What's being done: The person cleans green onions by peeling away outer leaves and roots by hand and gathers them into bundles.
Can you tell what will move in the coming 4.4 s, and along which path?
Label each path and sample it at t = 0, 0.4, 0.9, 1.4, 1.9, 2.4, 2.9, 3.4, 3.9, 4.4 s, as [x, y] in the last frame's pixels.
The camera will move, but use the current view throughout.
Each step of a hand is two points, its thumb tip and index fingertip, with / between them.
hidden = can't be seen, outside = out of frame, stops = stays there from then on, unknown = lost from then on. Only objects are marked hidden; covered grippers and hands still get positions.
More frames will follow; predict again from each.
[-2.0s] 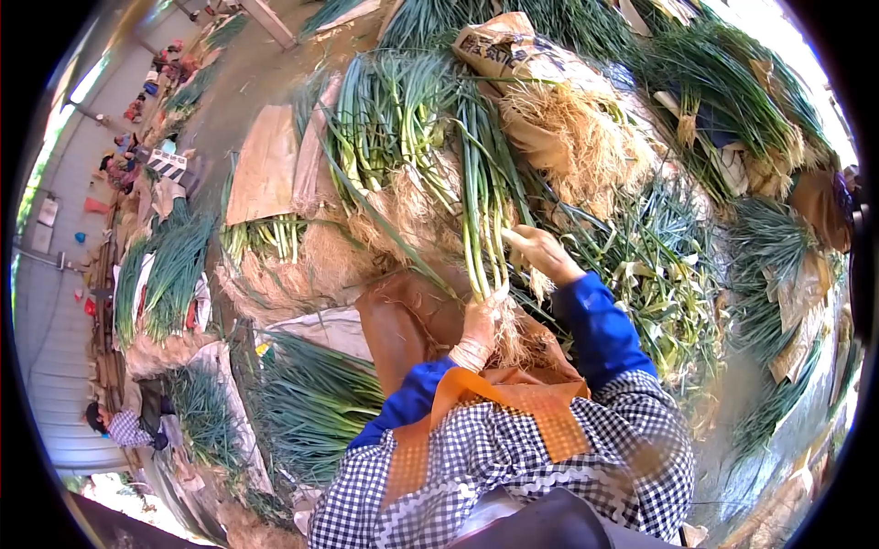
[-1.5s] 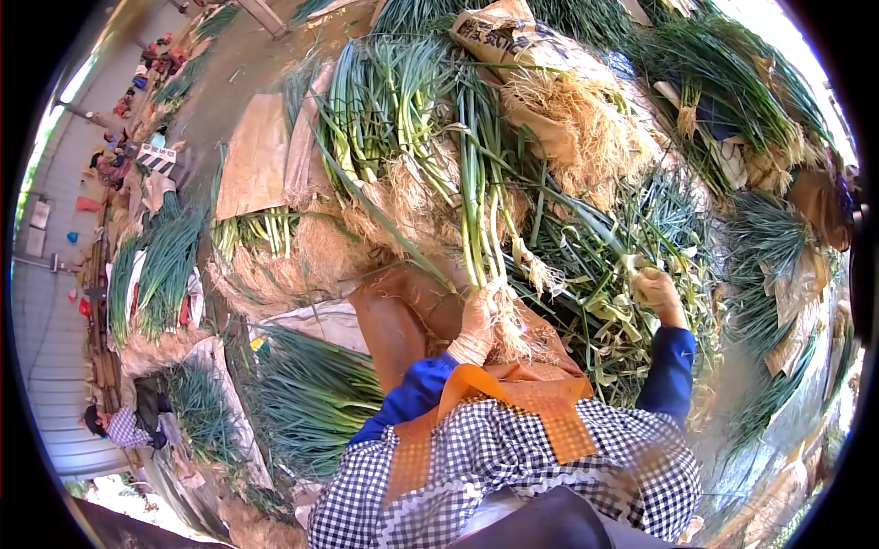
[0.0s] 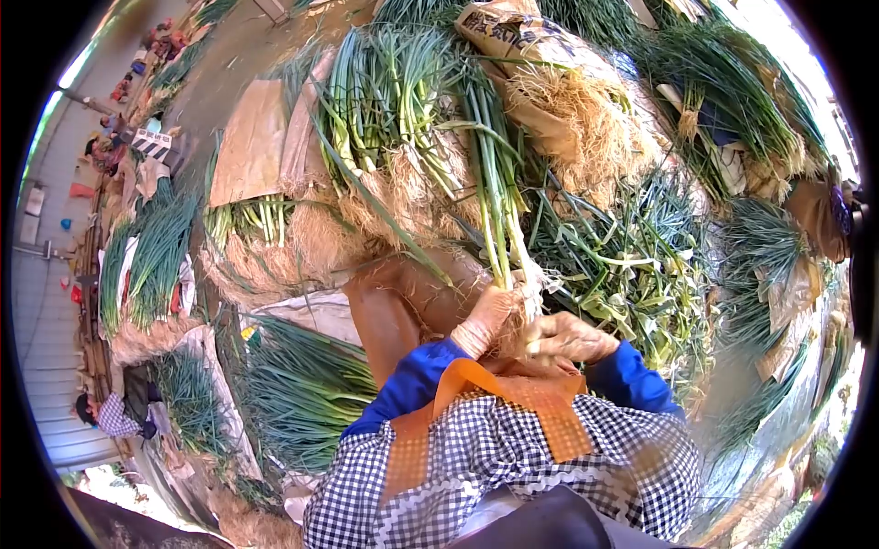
bunch of green onions: [500, 217] [456, 196] [478, 201] [487, 218] [193, 152] [218, 205] [338, 251] [338, 243] [311, 269] [282, 279]
left hand: [525, 284]/[529, 277] [460, 263]/[471, 251] [493, 262]/[498, 259] [490, 295]/[511, 276] [148, 283]/[184, 221] [201, 279]/[231, 238] [352, 339]/[367, 327] [361, 332]/[375, 313] [319, 376]/[335, 356] [262, 387]/[284, 359]
right hand: [538, 349]/[537, 354] [535, 258]/[553, 246] [531, 319]/[530, 317] [507, 244]/[513, 211] [631, 248]/[628, 235] [486, 218]/[472, 203] [354, 268]/[353, 285] [538, 268]/[544, 261] [377, 230]/[386, 249] [313, 266]/[319, 275]

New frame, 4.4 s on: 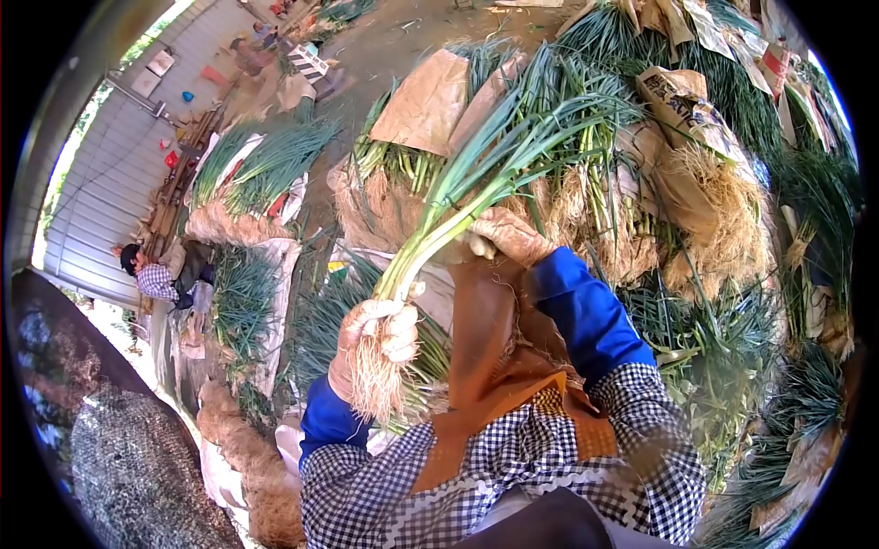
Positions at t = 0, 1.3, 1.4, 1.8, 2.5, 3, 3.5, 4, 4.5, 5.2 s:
bunch of green onions: [446, 222] [252, 149] [265, 136] [437, 192] [510, 232] stops
left hand: [382, 303]/[417, 289] [213, 186]/[233, 156] [261, 140]/[267, 121] [485, 224]/[489, 208] [599, 310]/[596, 297] [599, 308]/[599, 300] [597, 312]/[595, 305] [584, 309]/[589, 305] [590, 301]/[590, 300] [592, 304]/[598, 303]
right hand: [474, 226]/[470, 237] [628, 210]/[640, 199] [588, 192]/[606, 167] [651, 248]/[655, 233] [592, 259]/[606, 239] [693, 354]/[690, 356] [616, 302]/[621, 316] [615, 249]/[618, 252] [638, 347]/[638, 350] [683, 348]/[688, 355]

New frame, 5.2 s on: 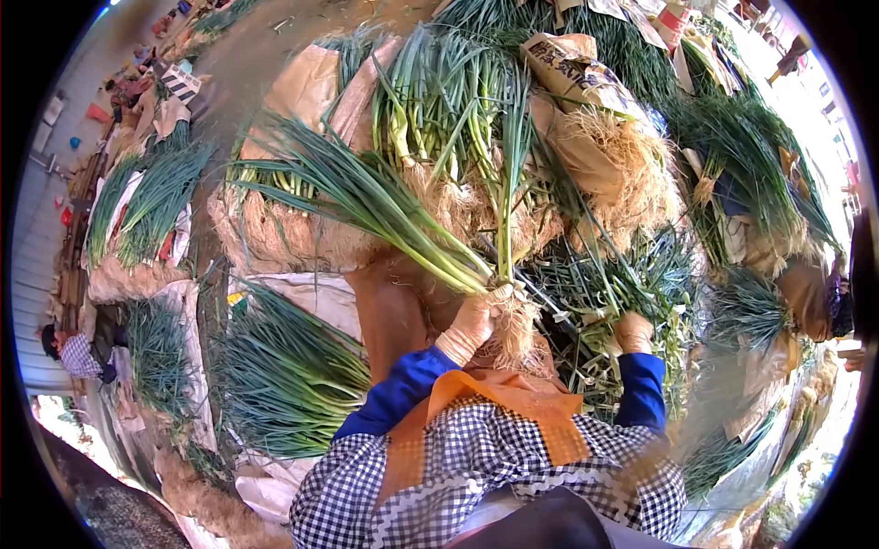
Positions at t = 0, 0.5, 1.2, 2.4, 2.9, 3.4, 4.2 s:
bunch of green onions: [409, 233] [411, 241] [412, 236] [426, 255] [428, 255] [413, 241] [426, 242]
left hand: [506, 287]/[512, 284] [501, 293]/[510, 292] [508, 294]/[509, 285] [524, 331]/[525, 322] [516, 329]/[519, 313] [511, 305]/[517, 290] [511, 298]/[513, 284]
right hand: [607, 304]/[614, 308] [518, 230]/[505, 240] [517, 264]/[508, 268] [526, 275]/[530, 274] [580, 288]/[576, 285] [527, 291]/[534, 260] [546, 252]/[536, 255]

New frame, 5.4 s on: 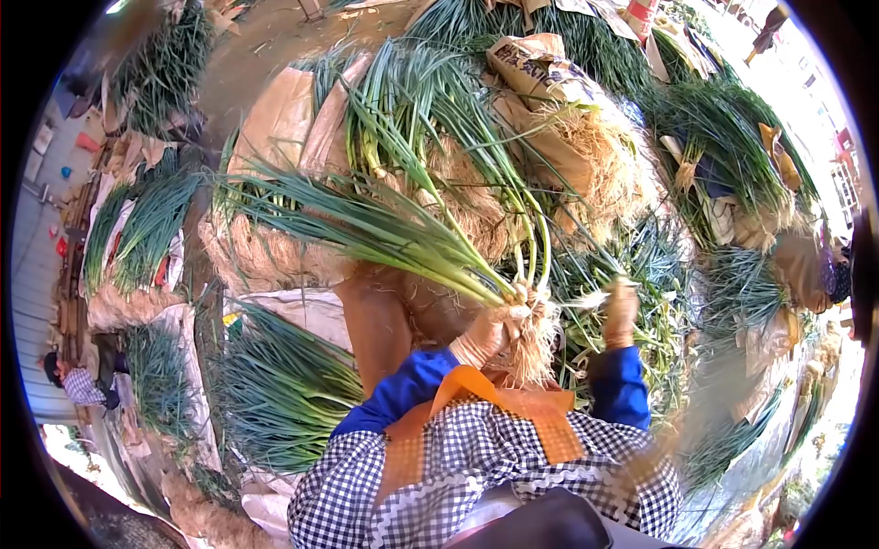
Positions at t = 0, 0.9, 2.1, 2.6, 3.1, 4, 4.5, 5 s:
bunch of green onions: [433, 247] [529, 271] [779, 259] [416, 145] [411, 188] [404, 203] [385, 195] [389, 210]
left hand: [521, 311]/[525, 292] [612, 347]/[618, 337] [753, 372]/[755, 373] [443, 234]/[456, 220] [460, 256]/[466, 250] [429, 276]/[435, 263] [407, 271]/[423, 258] [425, 285]/[432, 268]
right hand: [613, 283]/[610, 288] [617, 256]/[603, 246] [758, 112]/[729, 85] [463, 91]/[444, 100] [466, 202]/[471, 204] [431, 231]/[439, 229] [442, 209]/[441, 207] [501, 248]/[500, 246]

